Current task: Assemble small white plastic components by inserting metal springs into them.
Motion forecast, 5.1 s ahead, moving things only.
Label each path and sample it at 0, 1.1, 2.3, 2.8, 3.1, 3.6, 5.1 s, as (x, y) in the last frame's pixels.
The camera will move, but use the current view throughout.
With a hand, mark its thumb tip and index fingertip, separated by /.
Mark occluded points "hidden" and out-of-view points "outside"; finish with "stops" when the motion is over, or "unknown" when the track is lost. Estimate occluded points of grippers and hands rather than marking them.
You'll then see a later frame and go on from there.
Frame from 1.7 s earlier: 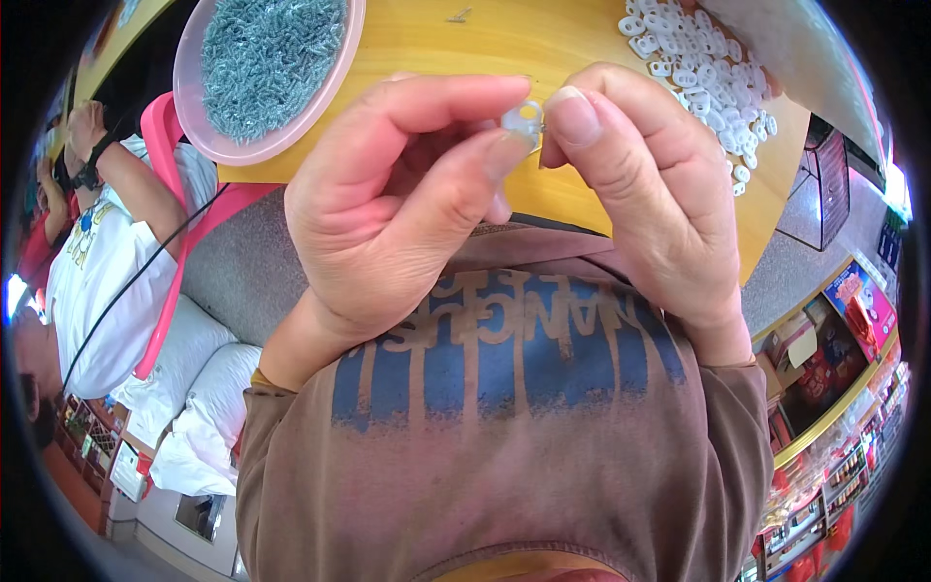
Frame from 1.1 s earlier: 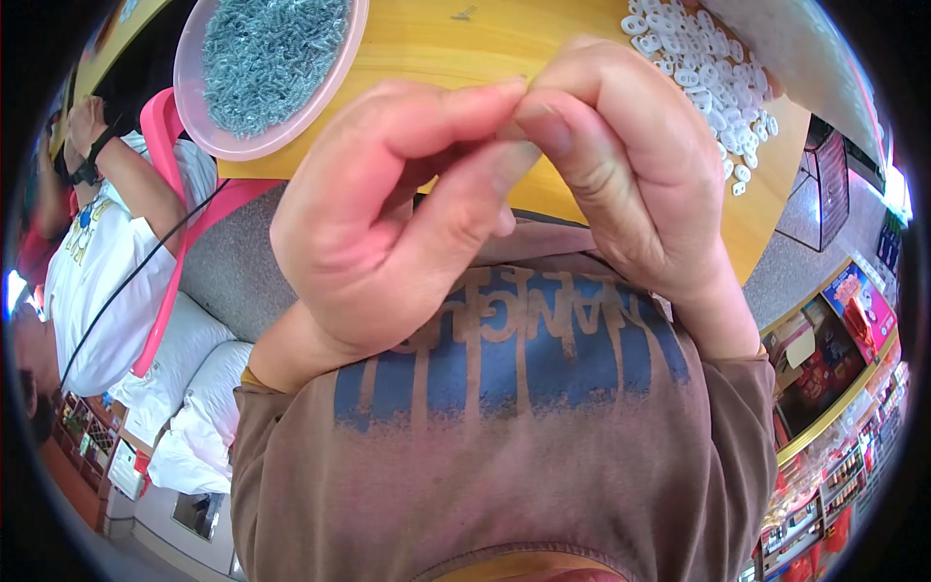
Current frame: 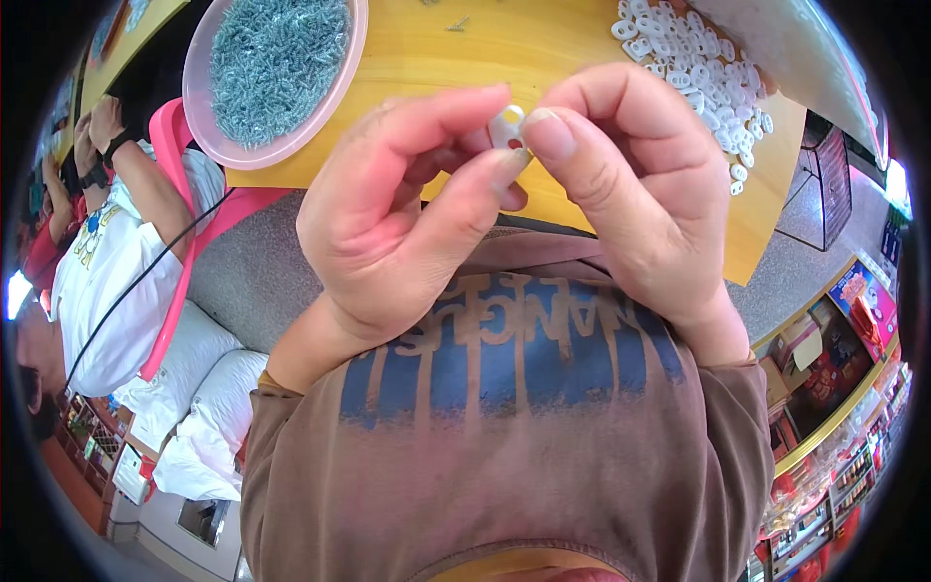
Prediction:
white plastic two-hole plunger: (505, 128) (516, 126) (469, 115) (467, 117) (474, 119) (500, 135) (490, 124)
small metal spring: hidden (551, 130) (493, 118) (495, 117) (506, 122) (537, 136) (526, 125)
white oval cord-lock housing: hidden hidden (655, 45) (624, 17) (611, 22) (619, 25) (588, 110)
left hand: (487, 160)/(485, 87) (503, 159)/(500, 85) (465, 140)/(462, 86) (463, 143)/(456, 86) (472, 149)/(469, 86) (484, 164)/(476, 85) (484, 154)/(468, 75)
right hand: (538, 134)/(538, 128) (616, 127)/(550, 121) (678, 48)/(678, 35) (653, 29)/(656, 25) (638, 30)/(642, 22) (635, 45)/(623, 29) (625, 98)/(566, 61)

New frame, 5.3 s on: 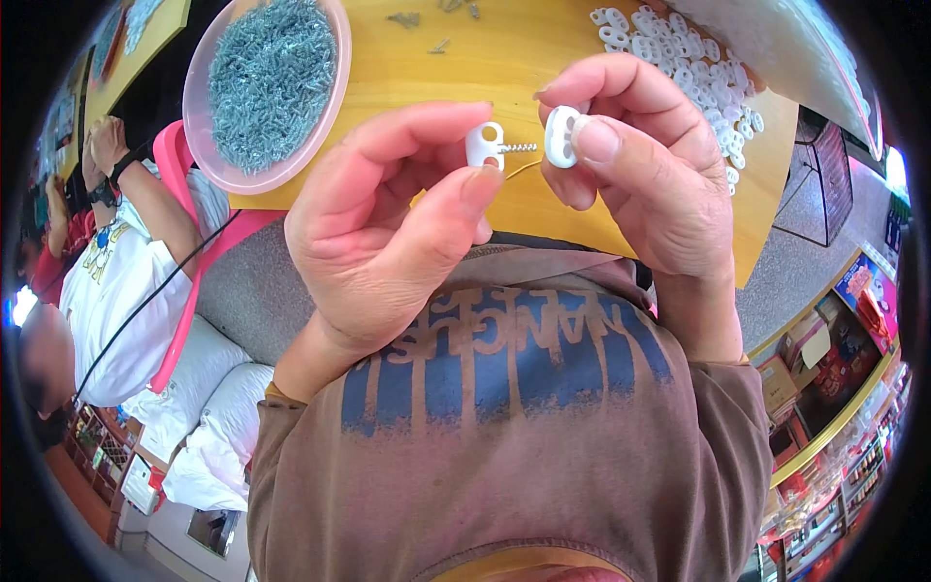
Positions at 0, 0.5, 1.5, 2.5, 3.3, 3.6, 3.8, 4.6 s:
white plastic two-hole plunger: (484, 147) (495, 148) (501, 152) (481, 145) (495, 152) (497, 153) (499, 150) (512, 154)
small metal spring: (519, 147) (525, 149) (524, 153) (511, 147) (527, 155) (528, 154) (531, 148) (536, 137)
white oval cord-lock housing: (563, 137) (553, 151) (540, 147) (545, 136) (533, 152) (529, 153) (531, 147) (535, 135)
left hand: (475, 172)/(463, 99) (486, 173)/(480, 108) (496, 178)/(491, 120) (472, 170)/(473, 105) (489, 175)/(488, 114) (497, 178)/(491, 112) (503, 177)/(492, 109) (516, 184)/(499, 115)
right hand: (595, 119)/(550, 91) (583, 140)/(548, 111) (565, 145)/(538, 117) (573, 138)/(539, 99) (563, 142)/(540, 115) (563, 142)/(540, 115) (564, 137)/(539, 109) (586, 156)/(537, 97)

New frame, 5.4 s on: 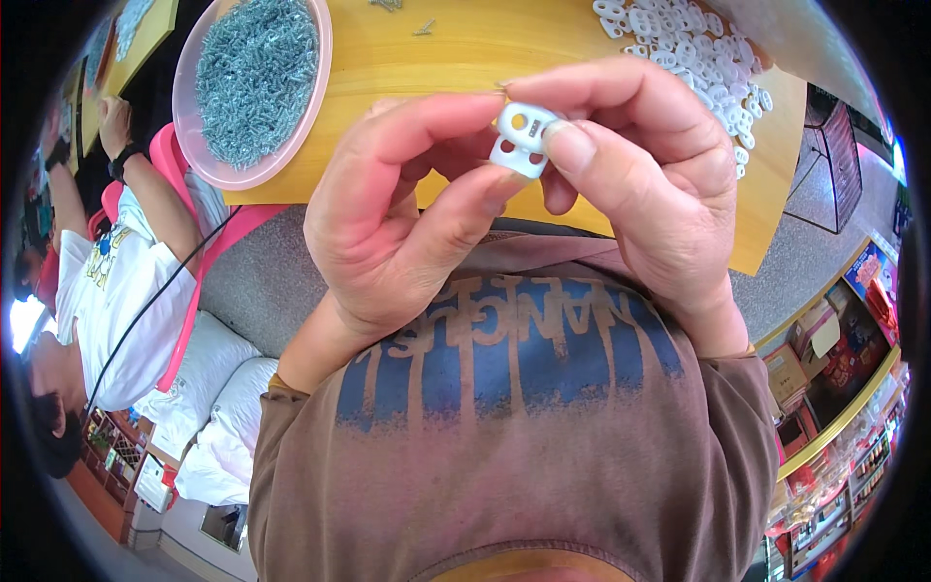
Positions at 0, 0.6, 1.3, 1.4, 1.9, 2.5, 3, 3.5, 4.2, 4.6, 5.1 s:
white plastic two-hole plunger: (516, 157) (511, 168) (509, 170) (507, 171) (514, 185) (516, 198) (516, 216) (510, 221) (509, 206) (504, 196) (507, 183)
small metal spring: (535, 129) (518, 136) (518, 139) (517, 140) (522, 158) (522, 169) (522, 186) (514, 194) (513, 183) (505, 172) (501, 161)
white oval cord-lock housing: (531, 128) (518, 136) (518, 139) (517, 140) (522, 159) (522, 171) (520, 186) (514, 195) (511, 185) (504, 173) (508, 154)
left hand: (497, 173)/(471, 97) (496, 190)/(476, 97) (490, 193)/(481, 109) (490, 192)/(481, 115) (492, 206)/(489, 143) (494, 220)/(486, 147) (501, 240)/(488, 164) (496, 242)/(482, 174) (493, 228)/(473, 170) (496, 221)/(477, 153) (489, 206)/(480, 125)
right hand: (573, 131)/(530, 85) (531, 216)/(525, 116) (542, 201)/(526, 113) (541, 197)/(518, 119) (540, 203)/(519, 130) (534, 234)/(516, 137) (526, 252)/(515, 159) (535, 239)/(507, 170) (532, 235)/(504, 164) (543, 220)/(506, 150) (544, 167)/(503, 113)

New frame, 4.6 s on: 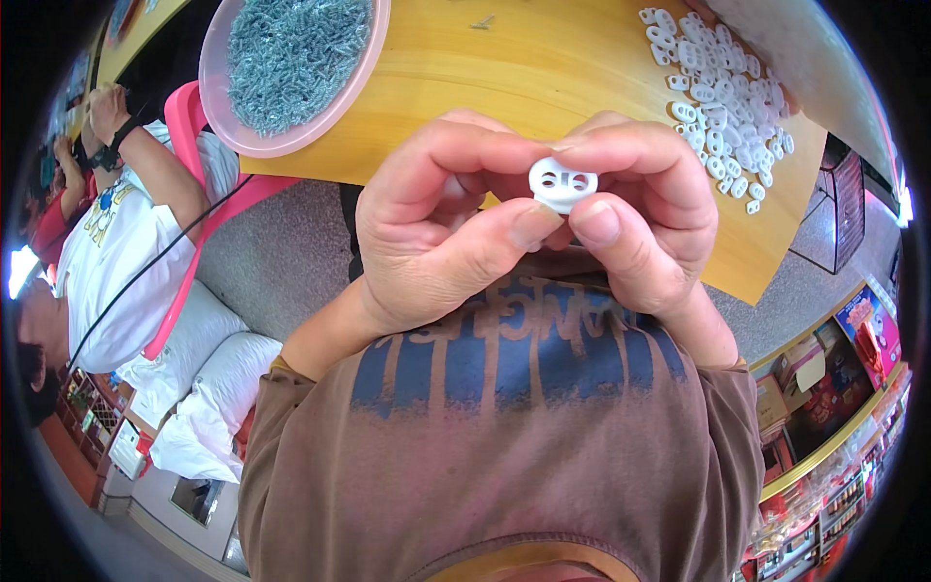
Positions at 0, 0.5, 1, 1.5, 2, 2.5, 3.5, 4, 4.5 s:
white plastic two-hole plunger: (560, 202) (565, 190) (559, 175) (559, 175) (550, 185) (533, 196) (528, 187) (509, 167) (507, 149)
small metal spring: (564, 179) (562, 168) (560, 158) (557, 148) (550, 167) (548, 169) (542, 165) (521, 138) (514, 117)
white oval cord-lock housing: (563, 180) (571, 163) (561, 152) (554, 150) (551, 165) (545, 170) (539, 165) (517, 138) (510, 116)
left hand: (544, 225)/(538, 156) (547, 210)/(548, 129) (535, 180)/(538, 122) (520, 180)/(522, 132) (512, 191)/(520, 143) (514, 217)/(520, 154) (504, 206)/(514, 149) (461, 175)/(488, 120) (461, 150)/(493, 93)
right hand: (598, 232)/(571, 158) (606, 181)/(568, 121) (605, 145)/(559, 114) (572, 208)/(565, 109) (557, 226)/(570, 141) (565, 211)/(557, 131) (559, 192)/(562, 133) (577, 159)/(545, 112) (584, 120)/(539, 88)

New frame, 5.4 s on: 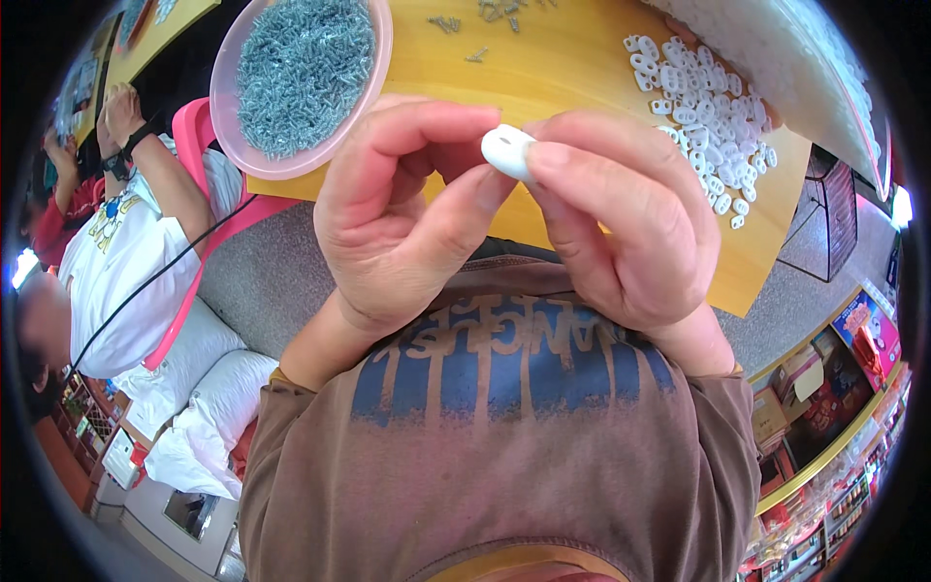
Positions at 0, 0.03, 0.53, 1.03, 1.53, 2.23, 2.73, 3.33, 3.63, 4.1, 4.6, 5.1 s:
white plastic two-hole plunger: hidden hidden hidden (526, 144) (535, 139) (530, 153) (525, 168) (531, 158) (532, 174) (533, 202) (524, 184) (526, 193)
white oval cord-lock housing: (511, 151) (512, 151) (510, 156) (509, 158) (527, 157) (528, 175) (530, 183) (525, 179) (537, 165) (534, 176) (538, 162) (542, 176)
left hand: (496, 179)/(475, 114) (498, 182)/(476, 115) (482, 176)/(480, 143) (466, 146)/(485, 156) (483, 147)/(499, 158) (497, 168)/(500, 181) (498, 172)/(499, 196) (499, 177)/(498, 189) (510, 192)/(499, 155) (542, 229)/(524, 157) (524, 213)/(522, 164) (513, 211)/(517, 182)
right hand: (544, 167)/(544, 142) (546, 166)/(548, 148) (546, 181)/(541, 182) (545, 195)/(552, 132) (529, 201)/(550, 124) (527, 212)/(537, 146) (526, 212)/(521, 144) (521, 218)/(512, 144) (545, 191)/(543, 147) (548, 185)/(566, 164) (562, 181)/(578, 150) (587, 217)/(576, 167)

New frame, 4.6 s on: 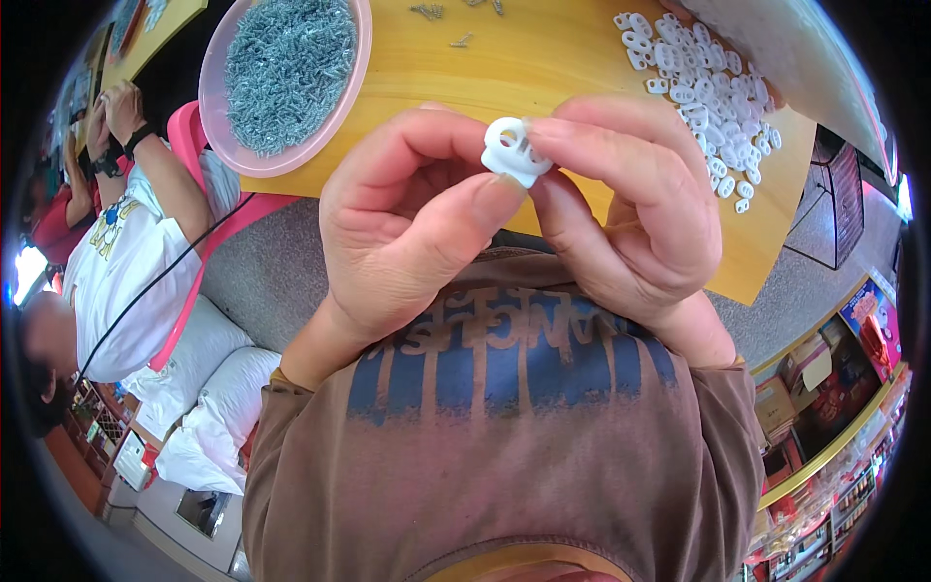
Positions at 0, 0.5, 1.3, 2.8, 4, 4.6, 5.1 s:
white plastic two-hole plunger: (505, 167) (505, 177) (510, 135) hidden hidden hidden hidden
white oval cord-lock housing: (518, 144) (521, 158) (517, 124) hidden hidden hidden hidden
small metal spring: (461, 41) (461, 41) (461, 41) (461, 41) hidden (530, 56) hidden
left hand: (506, 198)/(502, 146) (492, 196)/(497, 166) (509, 136)/(517, 140) (512, 120)/(517, 106) (470, 57)/(460, 60) (494, 61)/(493, 61) (505, 85)/(514, 75)
right hand: (548, 164)/(557, 128) (571, 200)/(556, 146) (553, 152)/(546, 128) (511, 270)/(506, 259) (484, 198)/(482, 192) (553, 69)/(522, 69) (547, 63)/(530, 87)

